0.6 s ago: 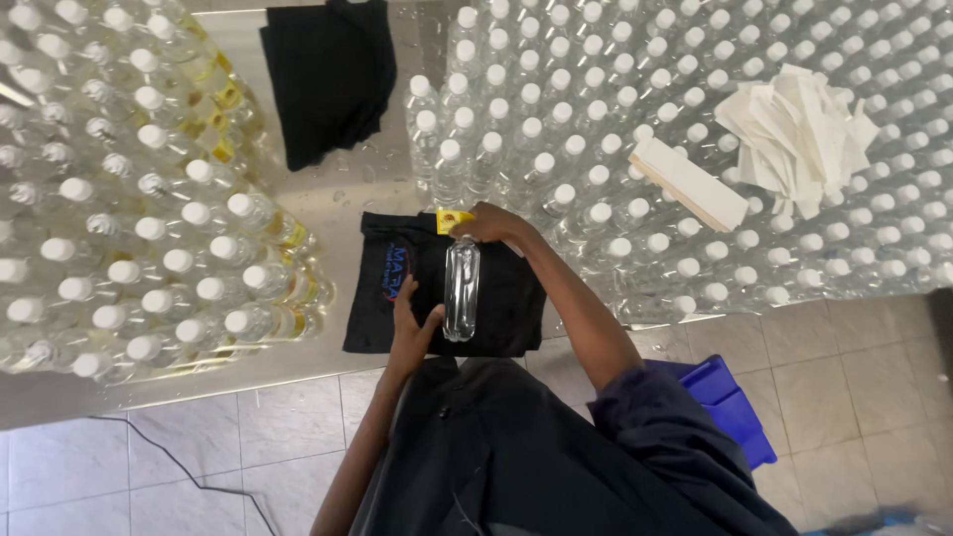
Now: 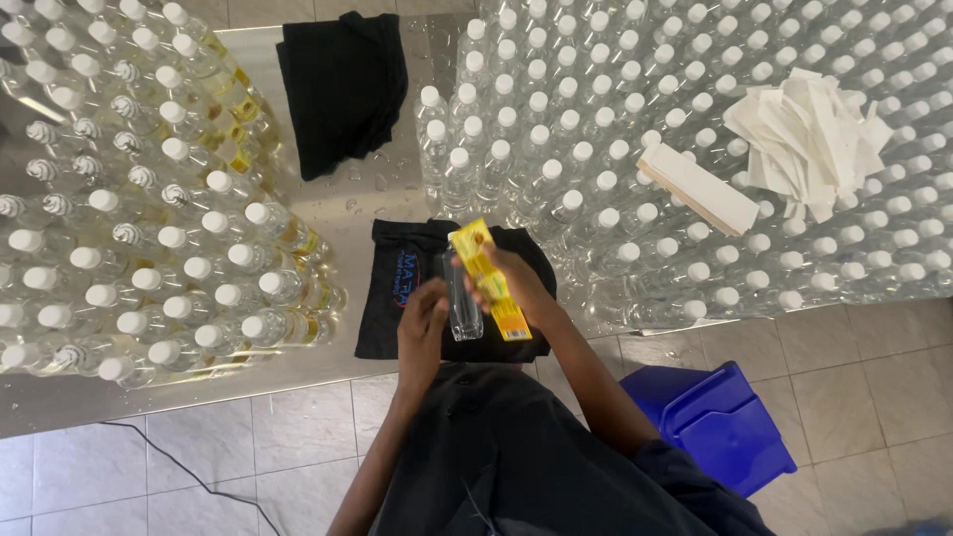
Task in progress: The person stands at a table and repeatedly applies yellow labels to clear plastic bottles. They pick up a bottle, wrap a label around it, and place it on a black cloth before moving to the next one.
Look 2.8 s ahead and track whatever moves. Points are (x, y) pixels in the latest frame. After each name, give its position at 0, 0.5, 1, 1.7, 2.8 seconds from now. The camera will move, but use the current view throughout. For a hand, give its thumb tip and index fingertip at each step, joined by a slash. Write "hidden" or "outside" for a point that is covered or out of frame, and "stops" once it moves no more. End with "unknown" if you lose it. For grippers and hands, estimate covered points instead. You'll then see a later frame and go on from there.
yellow label with white backing: (490, 280) (480, 293) (503, 312) (528, 323) (556, 314)
left hand: (442, 303)/(437, 283) (443, 285)/(451, 278) (476, 298)/(465, 273) (534, 305)/(532, 287) (528, 291)/(542, 288)
right hand: (478, 246)/(467, 263) (470, 308)/(483, 249) (510, 297)/(508, 271) (544, 298)/(534, 296) (542, 306)/(541, 302)

